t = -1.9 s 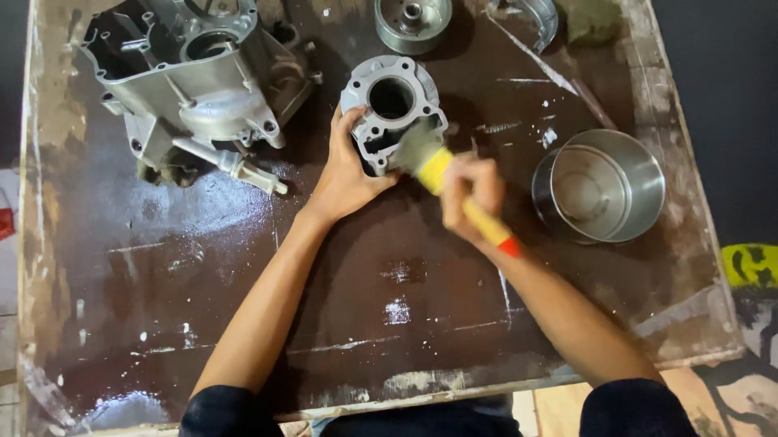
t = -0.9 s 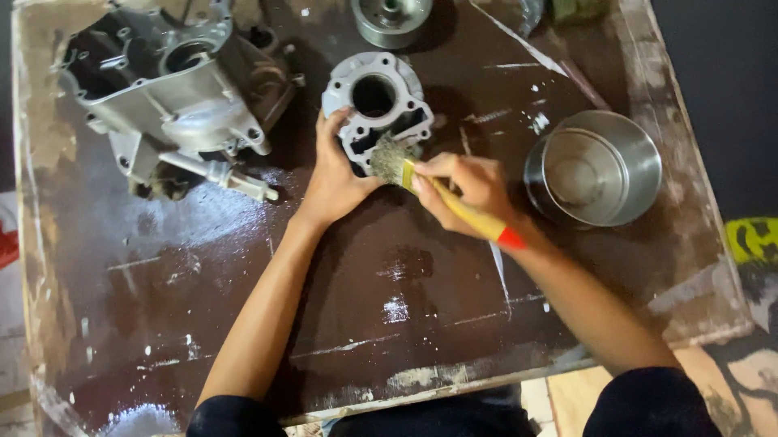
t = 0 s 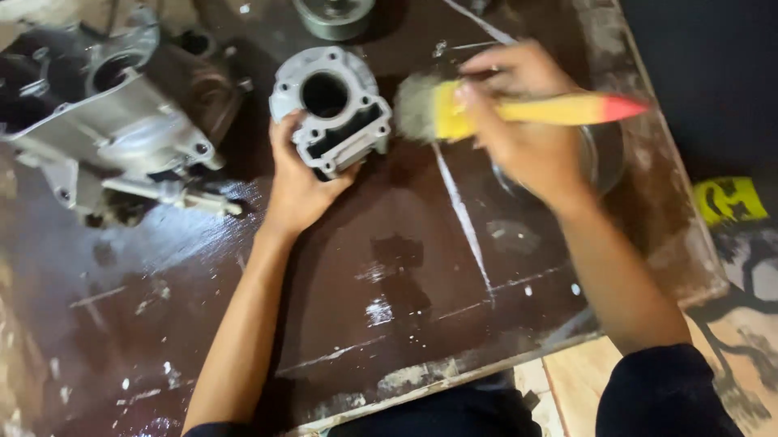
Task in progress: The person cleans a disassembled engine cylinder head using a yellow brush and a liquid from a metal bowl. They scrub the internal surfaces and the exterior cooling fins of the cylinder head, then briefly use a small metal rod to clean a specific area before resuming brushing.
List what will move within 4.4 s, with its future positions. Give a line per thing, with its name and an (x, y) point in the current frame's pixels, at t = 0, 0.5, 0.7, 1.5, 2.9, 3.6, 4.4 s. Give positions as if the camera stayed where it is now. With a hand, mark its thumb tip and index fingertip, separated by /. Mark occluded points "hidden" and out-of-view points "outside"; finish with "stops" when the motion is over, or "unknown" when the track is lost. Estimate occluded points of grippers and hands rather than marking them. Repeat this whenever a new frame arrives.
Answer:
yellow brush with red tip: (517, 110) (373, 131) (391, 108) (407, 131) (389, 140) (356, 126) (338, 87)
left hand: (355, 168)/(297, 111) (356, 171)/(301, 108) (357, 170)/(299, 106) (356, 170)/(299, 107) (354, 173)/(300, 105) (357, 173)/(259, 94) (359, 171)/(262, 94)
right hand: (470, 84)/(479, 71) (335, 100)/(342, 102) (347, 89)/(353, 94) (365, 105)/(369, 105) (350, 129)/(357, 104) (324, 124)/(309, 97) (298, 87)/(295, 70)

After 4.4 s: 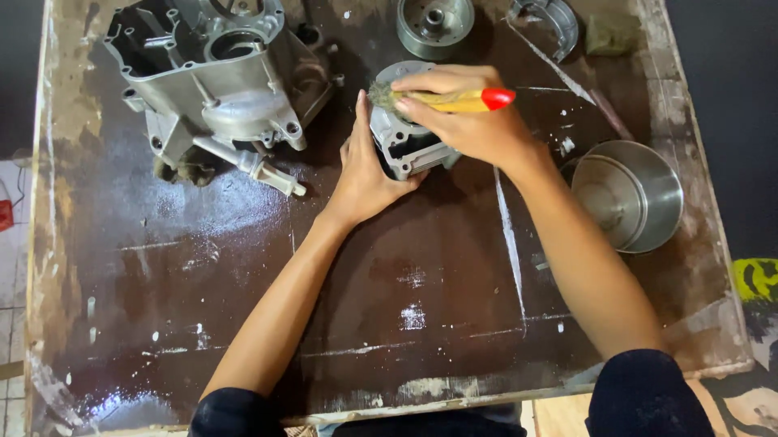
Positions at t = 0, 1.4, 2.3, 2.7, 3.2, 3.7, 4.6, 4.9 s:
yellow brush with red tip: (440, 101) (614, 149) (613, 154) (488, 149) (500, 159) (502, 170) (483, 157) (488, 147)
left hand: (421, 181)/(355, 95) (410, 175)/(365, 110) (417, 179)/(386, 118) stops
right hand: (406, 94)/(406, 79) (570, 130)/(574, 131) (581, 133)/(582, 123) (454, 137)/(459, 133) (467, 136)/(468, 132) (472, 141)/(472, 137) (451, 138)/(451, 129) (455, 128)/(456, 124)

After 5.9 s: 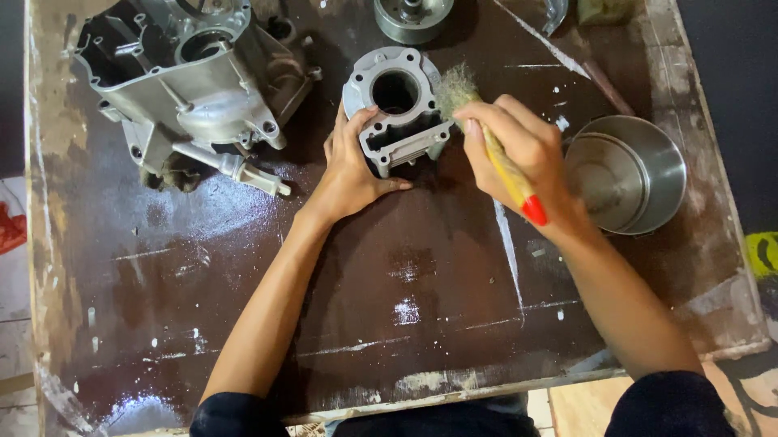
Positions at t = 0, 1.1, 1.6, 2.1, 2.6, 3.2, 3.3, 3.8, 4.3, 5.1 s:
finned metal engine cylinder: (395, 109) (406, 112) (394, 116) (392, 110) (392, 108) (386, 114) (394, 105) (394, 109) (376, 113) (386, 93)
yellow brush with red tip: (494, 148) (505, 154) (503, 147) (489, 150) (485, 90) (496, 84) (496, 69) (516, 94) (493, 104) (560, 82)
left hand: (407, 187)/(371, 105) (404, 173)/(395, 120) (410, 169)/(350, 99) (400, 163)/(350, 86) (402, 153)/(350, 87) (404, 154)/(353, 92) (405, 154)/(352, 90) (410, 155)/(356, 86) (396, 150)/(337, 92) (408, 149)/(341, 87)
right hand: (464, 132)/(452, 125) (470, 131)/(458, 129) (473, 123)/(465, 113) (456, 130)/(465, 113) (441, 75)/(450, 53) (453, 54)/(450, 46) (453, 54)/(453, 44) (464, 72)/(461, 56) (455, 79)/(455, 61) (533, 43)/(537, 35)

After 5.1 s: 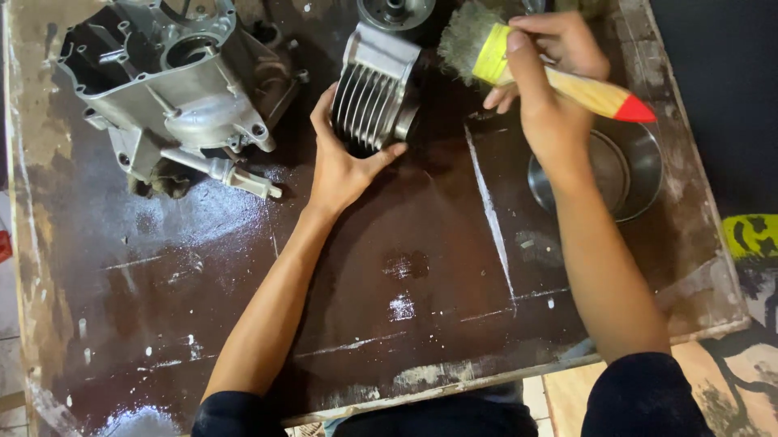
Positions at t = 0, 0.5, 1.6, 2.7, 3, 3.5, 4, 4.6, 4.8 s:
finned metal engine cylinder: (376, 92) (384, 100) (363, 112) (358, 118) (362, 114) stops
yellow brush with red tip: (543, 76) (677, 131) (463, 71) (428, 73) (446, 79) (444, 93) (451, 96) (470, 77) (500, 80)
left hand: (399, 147)/(331, 86) (383, 151)/(347, 85) (346, 130)/(309, 86) (332, 125)/(309, 81) (333, 130)/(311, 81) (342, 142)/(313, 79) (334, 122)/(309, 79) stops
right hand: (516, 40)/(520, 32) (622, 104)/(621, 100) (427, 58)/(434, 49) (370, 71)/(381, 71) (387, 72)/(397, 70) (396, 73)/(406, 75) (399, 76)/(411, 79) (421, 76)/(435, 78) (443, 76)/(458, 70)

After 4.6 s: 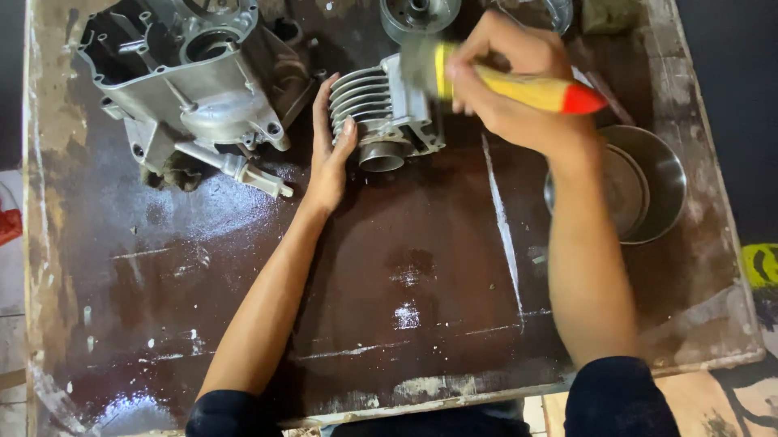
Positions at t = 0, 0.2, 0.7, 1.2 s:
yellow brush with red tip: (498, 81) (528, 87) (525, 101) (502, 133)
left hand: (350, 120)/(332, 78) (350, 120)/(333, 77) (352, 125)/(333, 79) (334, 112)/(335, 73)
right hand: (447, 78)/(462, 80) (469, 79)/(485, 74) (470, 103)/(482, 98) (456, 132)/(467, 131)

